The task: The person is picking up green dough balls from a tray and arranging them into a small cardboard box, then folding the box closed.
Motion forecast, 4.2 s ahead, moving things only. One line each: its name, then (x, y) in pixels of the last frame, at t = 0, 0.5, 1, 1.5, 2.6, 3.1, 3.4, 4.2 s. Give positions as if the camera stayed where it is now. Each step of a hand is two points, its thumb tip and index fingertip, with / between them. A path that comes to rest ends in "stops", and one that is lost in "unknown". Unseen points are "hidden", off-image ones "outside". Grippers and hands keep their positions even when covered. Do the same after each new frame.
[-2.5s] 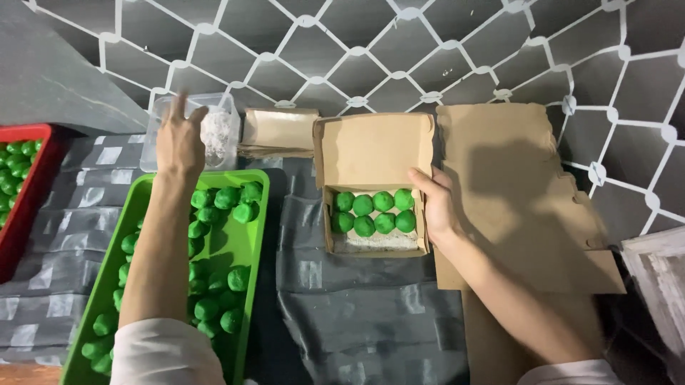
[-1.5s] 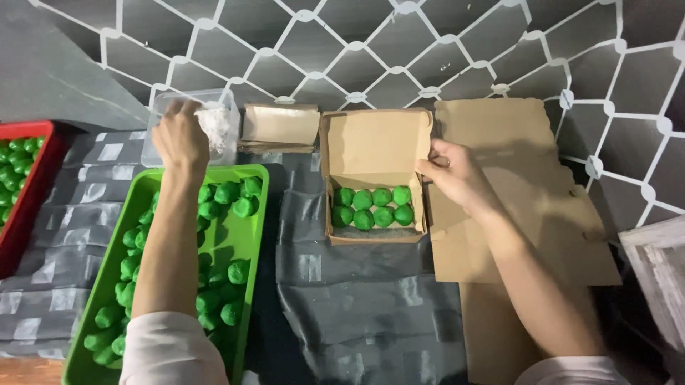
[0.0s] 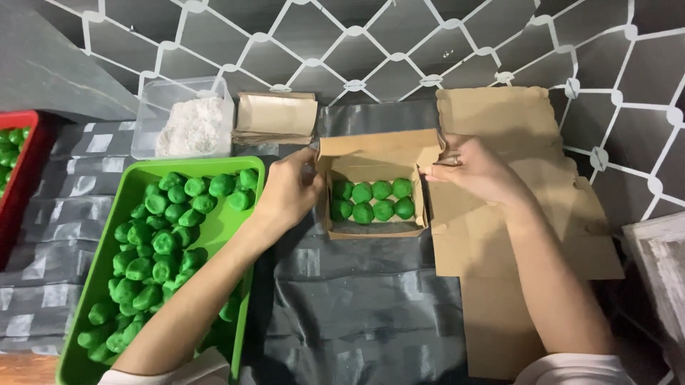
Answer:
left hand: (322, 177)/(322, 168) (317, 186)/(333, 170) (317, 209)/(331, 178) (322, 238)/(332, 192) (331, 237)/(337, 198) (329, 237)/(334, 197) (331, 236)/(336, 203) (329, 236)/(333, 203)
right hand: (429, 172)/(422, 149) (441, 191)/(418, 166) (427, 207)/(410, 171) (433, 223)/(414, 179) (427, 233)/(423, 200) (421, 230)/(415, 202) stops

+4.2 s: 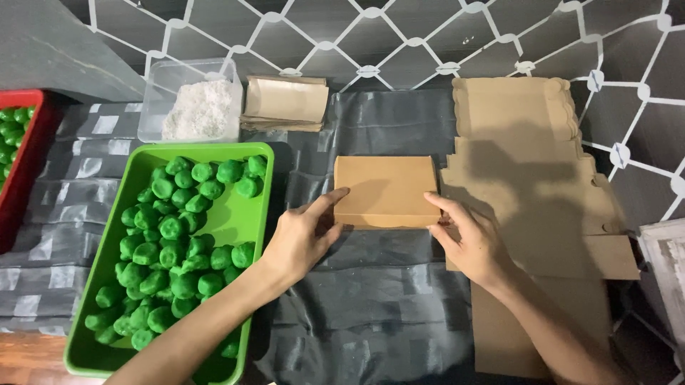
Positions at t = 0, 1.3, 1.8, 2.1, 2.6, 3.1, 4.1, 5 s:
left hand: (338, 227)/(343, 193) (334, 223)/(346, 193) (346, 230)/(345, 191) (342, 230)/(344, 192) (340, 229)/(344, 194) (340, 228)/(345, 193) (338, 225)/(344, 196) (337, 226)/(336, 219)
right hand: (431, 223)/(426, 197) (445, 219)/(428, 196) (440, 225)/(430, 196) (435, 225)/(430, 197) (438, 223)/(432, 201) (437, 219)/(427, 197) (427, 225)/(422, 206) (352, 222)/(346, 208)

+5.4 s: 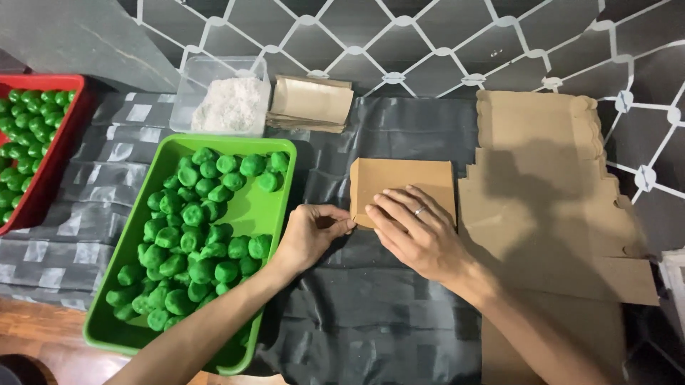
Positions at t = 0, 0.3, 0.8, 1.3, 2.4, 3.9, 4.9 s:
small brown cardboard box: (402, 196) (403, 195) (407, 196) (406, 195) (405, 190) (248, 124) (133, 103)
left hand: (355, 224)/(355, 219) (357, 226)/(353, 217) (357, 191)/(356, 174) (408, 203)/(366, 158) (366, 168)/(357, 160) (235, 134)/(249, 148) (134, 107)/(138, 122)
right hand: (372, 221)/(368, 209) (374, 221)/(367, 213) (377, 229)/(372, 215) (433, 184)/(435, 152) (446, 184)/(456, 157) (462, 181)/(462, 162) (460, 185)/(458, 174)

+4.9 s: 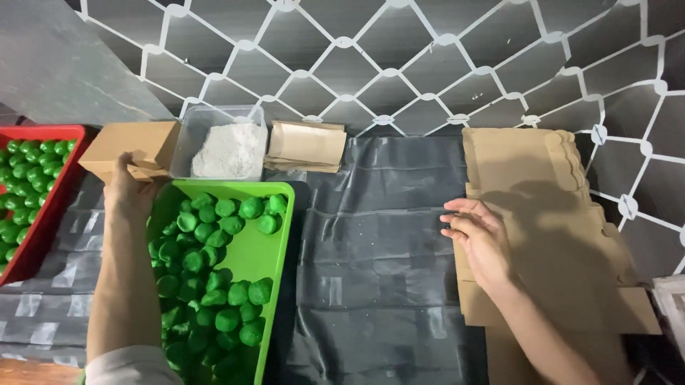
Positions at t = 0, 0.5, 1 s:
small brown cardboard box: (132, 151) (153, 149) (156, 141)
left hand: (133, 155)/(136, 168) (151, 157)/(151, 174) (157, 149)/(151, 163)

